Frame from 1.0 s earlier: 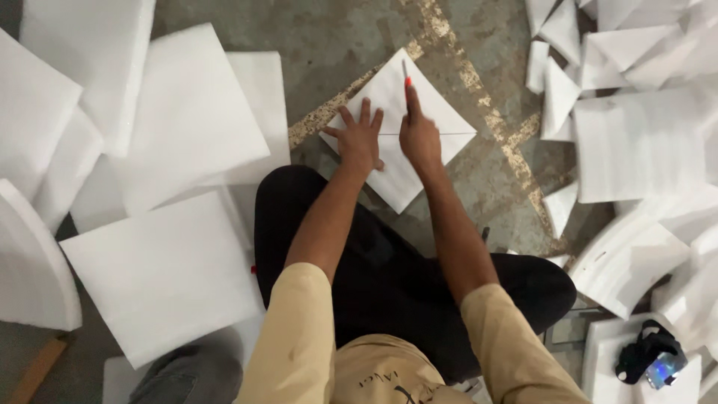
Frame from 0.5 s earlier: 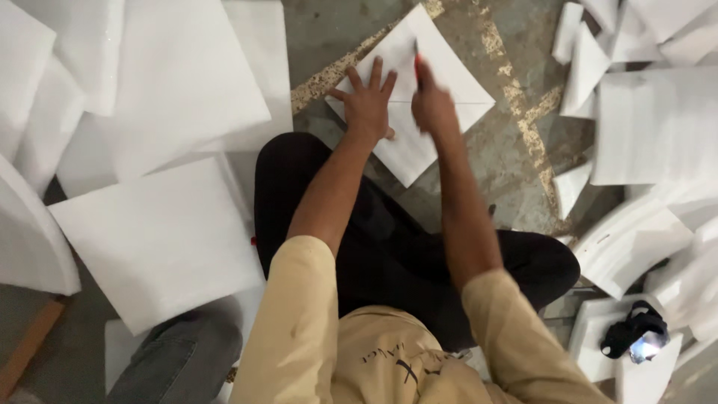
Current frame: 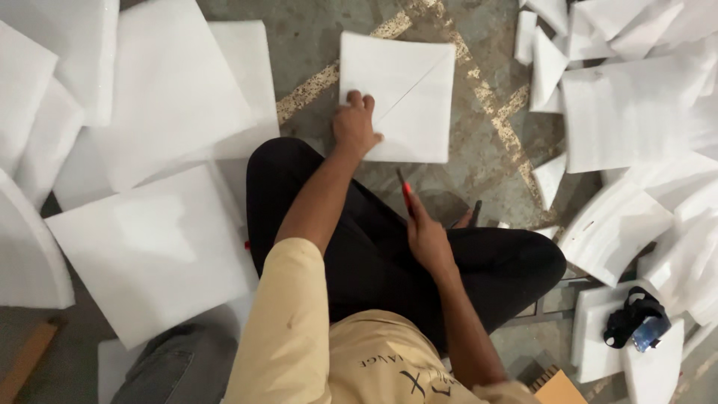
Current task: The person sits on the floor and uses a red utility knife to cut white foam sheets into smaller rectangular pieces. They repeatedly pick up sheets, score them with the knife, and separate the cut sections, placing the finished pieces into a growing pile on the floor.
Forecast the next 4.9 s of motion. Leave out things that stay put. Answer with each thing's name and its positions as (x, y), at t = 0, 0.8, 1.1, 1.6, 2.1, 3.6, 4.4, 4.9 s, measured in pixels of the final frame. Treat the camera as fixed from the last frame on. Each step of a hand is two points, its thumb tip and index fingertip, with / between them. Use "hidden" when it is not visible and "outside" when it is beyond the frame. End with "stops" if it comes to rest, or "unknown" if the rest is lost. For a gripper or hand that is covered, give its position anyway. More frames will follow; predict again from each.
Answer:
red utility knife: (408, 196) (396, 115) (404, 208) (402, 105) (396, 73) (502, 166) stops
scored white foam square: (396, 98) (391, 105) (393, 95) (392, 100) (391, 100) (413, 127) (409, 216) (357, 174)
left hand: (381, 142)/(364, 94) (379, 148)/(369, 86) (377, 129)/(371, 104) (380, 141)/(379, 84) (378, 138)/(378, 84) (413, 117)/(400, 100) (408, 244)/(409, 186) (368, 186)/(341, 147)
right hand: (409, 219)/(412, 189) (398, 141)/(399, 111) (409, 230)/(411, 200) (402, 133)/(408, 99) (399, 97)/(400, 69) (429, 136)/(429, 123) (408, 242)/(434, 184) (473, 216)/(507, 189)

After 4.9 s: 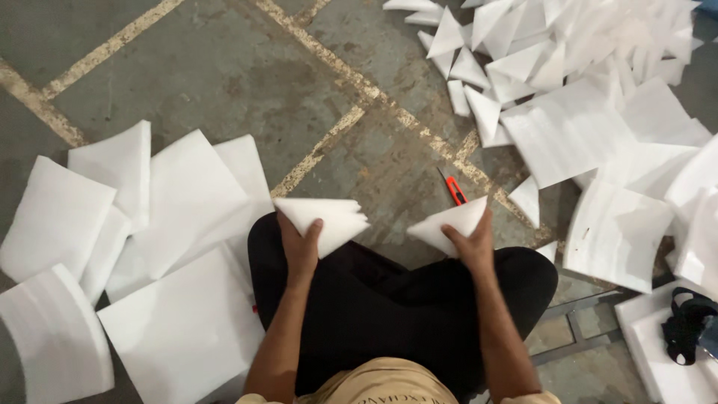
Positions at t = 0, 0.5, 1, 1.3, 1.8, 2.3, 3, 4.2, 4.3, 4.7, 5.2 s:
red utility knife: (455, 191) (455, 191) (458, 205) (455, 197) (450, 197) (448, 181) (478, 180) (504, 181) (471, 178) (387, 186) (334, 128)
scored white foam square: (325, 222) (418, 237) hidden hidden hidden hidden hidden hidden hidden hidden hidden
square white foam sheet: (104, 250) (104, 250) (104, 250) (120, 238) (81, 266) (297, 155) (406, 155) (361, 176) (347, 174) (331, 163) (340, 166)
slightly curved white foam sheet: (56, 219) (56, 219) (56, 219) (56, 219) (31, 217) (97, 197) stops
left hand: (330, 225)/(309, 205) (348, 239)/(322, 199) (166, 234)/(110, 232) (150, 237)/(113, 236) (94, 253)/(75, 239) (332, 215)/(343, 197) (351, 183)/(310, 168) (321, 186)/(302, 193) (325, 180)/(295, 181) (335, 197)/(316, 156) (336, 201)/(325, 156)
right hand: (434, 234)/(460, 207) (425, 229)/(430, 192) (455, 190)/(470, 170) (452, 213)/(460, 196) (445, 210)/(452, 205) (441, 184)/(435, 178) (459, 178)/(462, 169) (482, 182)/(491, 175) (458, 187)/(466, 178) (394, 207)/(395, 179) (342, 148)/(336, 124)

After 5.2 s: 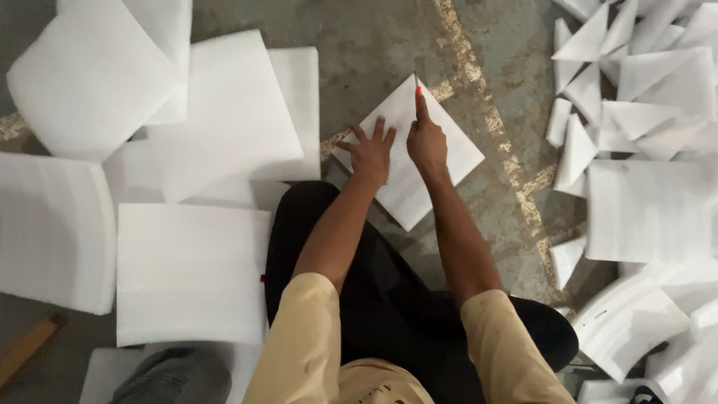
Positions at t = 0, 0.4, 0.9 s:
red utility knife: (420, 99) (416, 125) (431, 258)
left hand: (382, 184)/(391, 126) (386, 184)/(391, 130) (398, 178)/(396, 163)
right hand: (415, 124)/(422, 92) (419, 151)/(418, 122) (431, 282)/(437, 251)

